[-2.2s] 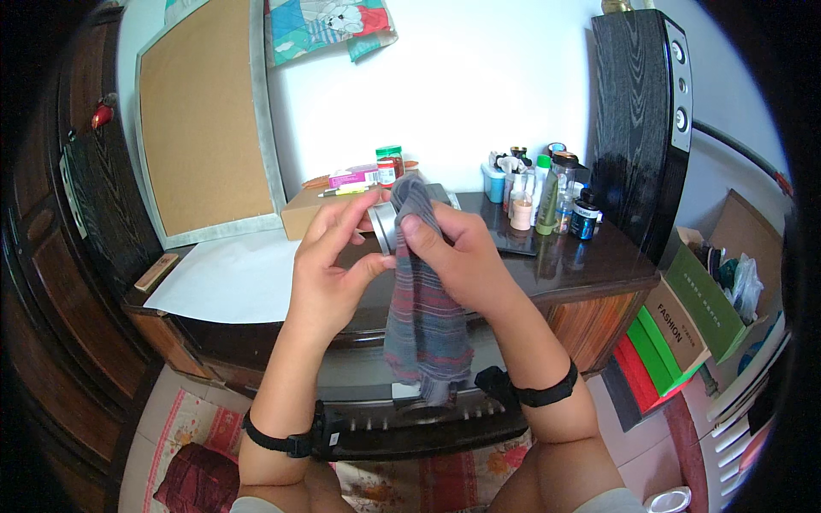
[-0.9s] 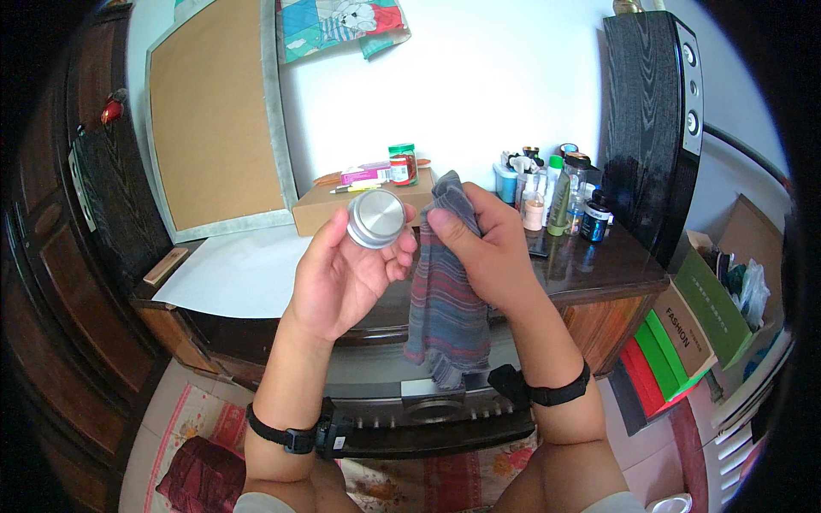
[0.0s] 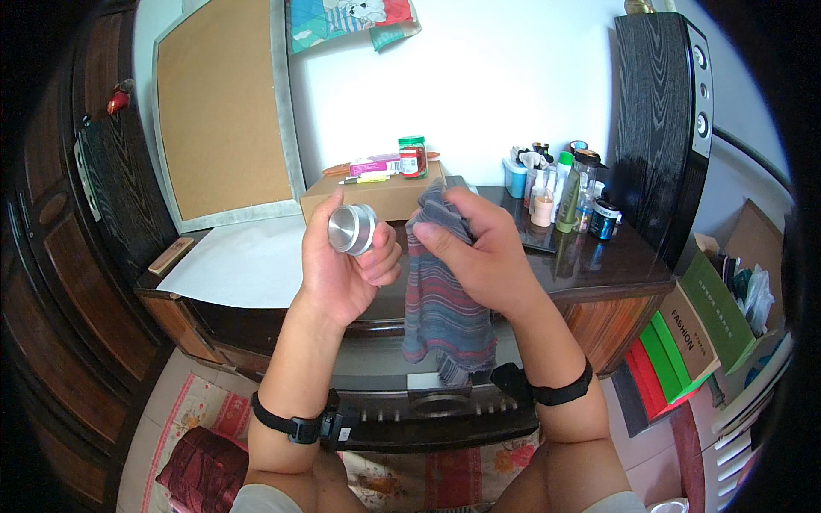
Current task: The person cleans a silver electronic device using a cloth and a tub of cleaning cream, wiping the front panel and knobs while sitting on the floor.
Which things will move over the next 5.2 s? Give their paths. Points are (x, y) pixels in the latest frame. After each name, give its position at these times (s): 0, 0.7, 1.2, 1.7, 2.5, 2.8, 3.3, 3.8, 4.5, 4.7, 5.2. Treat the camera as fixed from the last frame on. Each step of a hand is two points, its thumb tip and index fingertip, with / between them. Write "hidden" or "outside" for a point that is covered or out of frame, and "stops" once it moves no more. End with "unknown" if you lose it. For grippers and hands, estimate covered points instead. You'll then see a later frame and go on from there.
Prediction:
round silver knob with cream-colored inside: (351, 230) (411, 228) (415, 232) (423, 276) (380, 234) (379, 221) (387, 241) (394, 228) (385, 240) (400, 242) hidden
gray cloth with red stripes: (446, 295) (439, 298) (449, 299) (464, 294) (423, 308) (414, 305) (414, 304) (432, 305) (437, 312) (439, 317) (436, 320)
left hand: (336, 192)/(367, 242) (424, 256)/(411, 207) (416, 253)/(420, 220) (411, 254)/(424, 255) (368, 223)/(367, 225) (353, 204)/(369, 217) (355, 209)/(399, 233) (376, 205)/(367, 229) (401, 219)/(382, 233) (389, 210)/(384, 230) (385, 224)/(388, 245)
right hand: (420, 230)/(425, 213) (430, 202)/(408, 214) (431, 201)/(419, 216) (454, 190)/(434, 198) (409, 218)/(402, 258) (392, 222)/(380, 230) (395, 235)/(398, 208) (420, 207)/(391, 203) (404, 237)/(409, 218) (405, 253)/(412, 234) (410, 256)/(422, 245)

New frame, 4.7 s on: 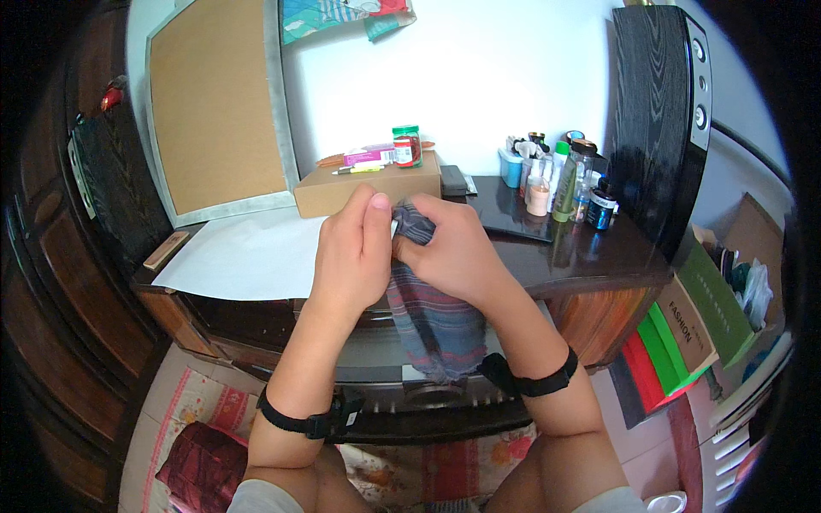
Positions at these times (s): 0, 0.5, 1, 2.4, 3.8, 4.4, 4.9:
round silver knob with cream-colored inside: (393, 228) hidden hidden (285, 241) (332, 216) (354, 232) (377, 238)
gray cloth with red stripes: (434, 305) (430, 308) (432, 311) (457, 287) (358, 276) (401, 318) (406, 316)
left hand: (381, 196)/(376, 217) (377, 211)/(380, 233) (367, 201)/(371, 218) (263, 193)/(307, 216) (299, 186)/(335, 196) (345, 233)/(352, 213) (371, 222)/(375, 221)
right hand: (398, 240)/(405, 221) (403, 244)/(415, 232) (398, 240)/(411, 230) (451, 221)/(447, 234) (404, 218)/(355, 217) (377, 237)/(370, 256) (388, 251)/(374, 261)

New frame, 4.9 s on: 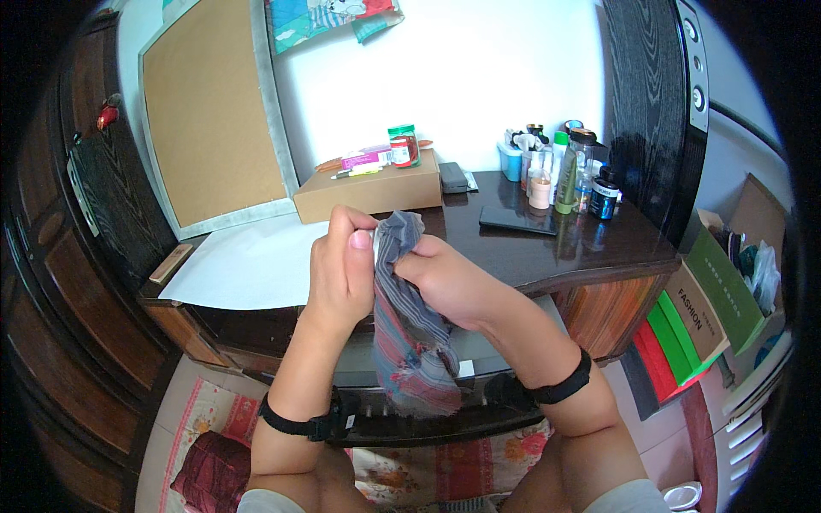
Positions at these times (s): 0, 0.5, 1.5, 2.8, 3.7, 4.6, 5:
round silver knob with cream-colored inside: (373, 244) (372, 245) (370, 248) (452, 406) (458, 342) (482, 374) (472, 341)
gray cloth with red stripes: (408, 321) (411, 331) (414, 236) (508, 302) (555, 391) (579, 365) (580, 355)
left hand: (366, 228)/(371, 227) (350, 203)/(379, 226) (343, 195)/(384, 226) (450, 426)/(466, 384) (463, 348)/(454, 320) (485, 384)/(488, 351) (486, 343)/(479, 327)
right hand: (386, 256)/(373, 267) (396, 251)/(410, 250) (428, 191)/(439, 214) (512, 287)/(533, 279) (519, 382)/(536, 375) (554, 386)/(554, 379) (571, 378)/(576, 362)

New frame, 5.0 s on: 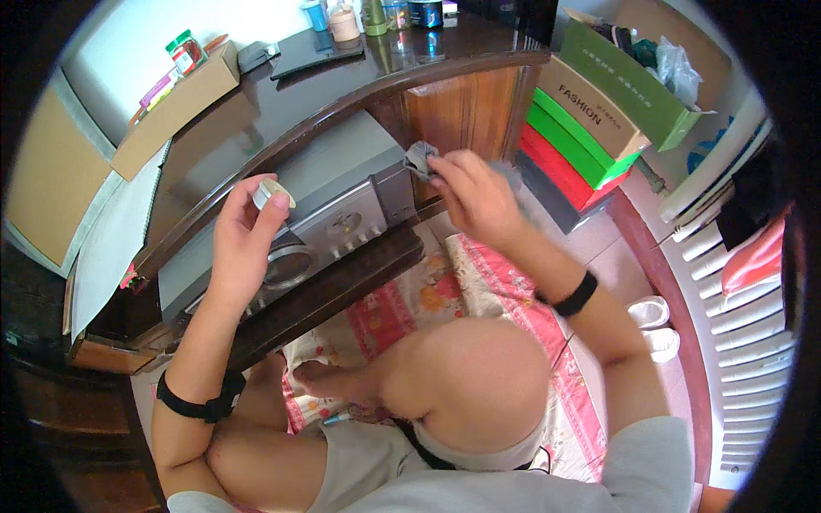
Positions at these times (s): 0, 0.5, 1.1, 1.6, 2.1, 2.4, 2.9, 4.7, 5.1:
round silver knob with cream-colored inside: (272, 199) (293, 168) (273, 171) (274, 168) (278, 161) (266, 165) (261, 168) (263, 164) (270, 160)
gray cloth with red stripes: (430, 164) (380, 209) (361, 228) (373, 242) (315, 240) (355, 257) (315, 232) (335, 247) (319, 234)
left hand: (284, 193)/(279, 179) (280, 151)/(295, 157) (248, 150)/(286, 158) (254, 144)/(291, 154) (250, 140)/(289, 150) (239, 142)/(278, 153) (232, 151)/(270, 154) (245, 145)/(272, 167) (249, 141)/(274, 164)
right hand: (433, 196)/(426, 174) (382, 233)/(379, 218) (390, 196)/(388, 189) (376, 202)/(371, 201) (314, 251)/(304, 247) (370, 199)/(367, 198) (339, 231)/(322, 223) (352, 231)/(326, 218) (332, 242)/(308, 229)

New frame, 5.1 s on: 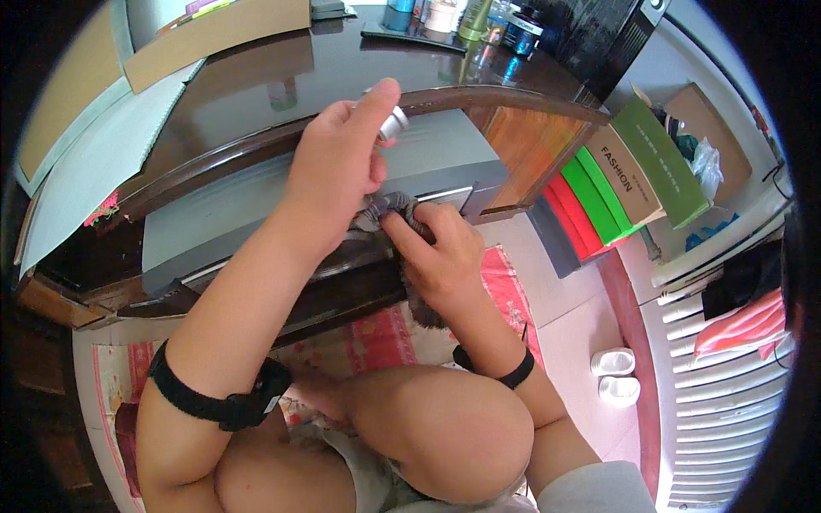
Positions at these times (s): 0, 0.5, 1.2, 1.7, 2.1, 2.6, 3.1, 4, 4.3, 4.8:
round silver knob with cream-colored inside: (391, 121) (393, 97) (372, 58) (358, 71) (378, 94) (374, 96) (385, 102) (368, 94) (393, 97) (359, 104)
gray cloth with red stripes: (395, 224) (402, 236) (389, 236) (447, 247) (435, 221) (414, 281) (398, 276) (384, 250) (422, 285) (457, 218)
left hand: (385, 86)/(385, 128) (393, 58)/(388, 103) (355, 24)/(372, 68) (345, 35)/(360, 75) (376, 55)/(378, 91) (368, 60)/(373, 101) (382, 64)/(383, 98) (364, 59)/(373, 88) (397, 82)/(388, 83) (379, 103)/(358, 91)
right hand: (404, 238)/(388, 216) (411, 237)/(398, 213) (415, 230)/(403, 208) (467, 223)/(469, 198) (461, 243)/(452, 215) (422, 239)/(426, 220) (411, 225)/(429, 232) (403, 262)/(402, 257) (447, 235)/(453, 231) (502, 193)/(506, 198)

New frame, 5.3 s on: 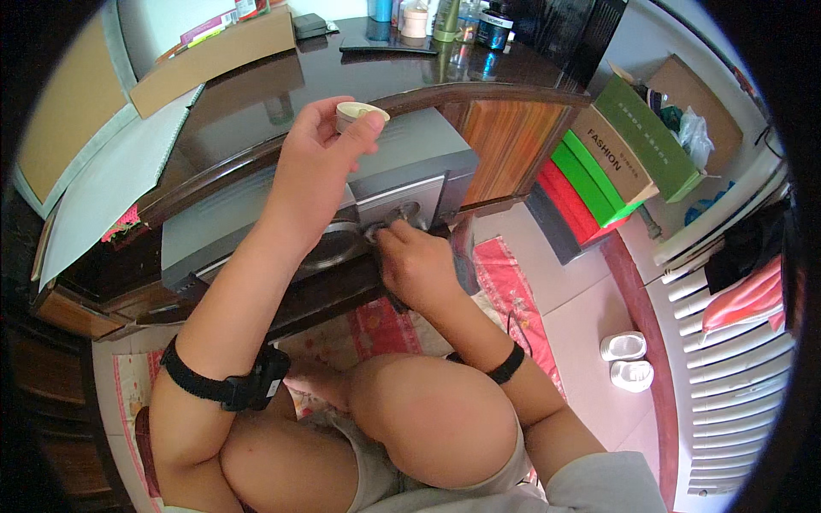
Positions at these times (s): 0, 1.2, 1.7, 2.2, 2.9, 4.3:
round silver knob with cream-colored inside: (361, 121) (323, 102) (296, 100) (435, 152) (411, 233) (408, 221)
gray cloth with red stripes: (455, 256) (392, 238) (431, 75) (381, 66) stops
left hand: (373, 114)/(359, 106) (329, 93)/(326, 94) (283, 78)/(302, 83) (435, 187)/(429, 127) (400, 141)/(394, 134) (397, 137)/(397, 137)
right hand: (384, 255)/(379, 241) (415, 189)/(427, 196) outside (474, 141)/(417, 147) (407, 255)/(417, 215) (404, 240)/(427, 212)

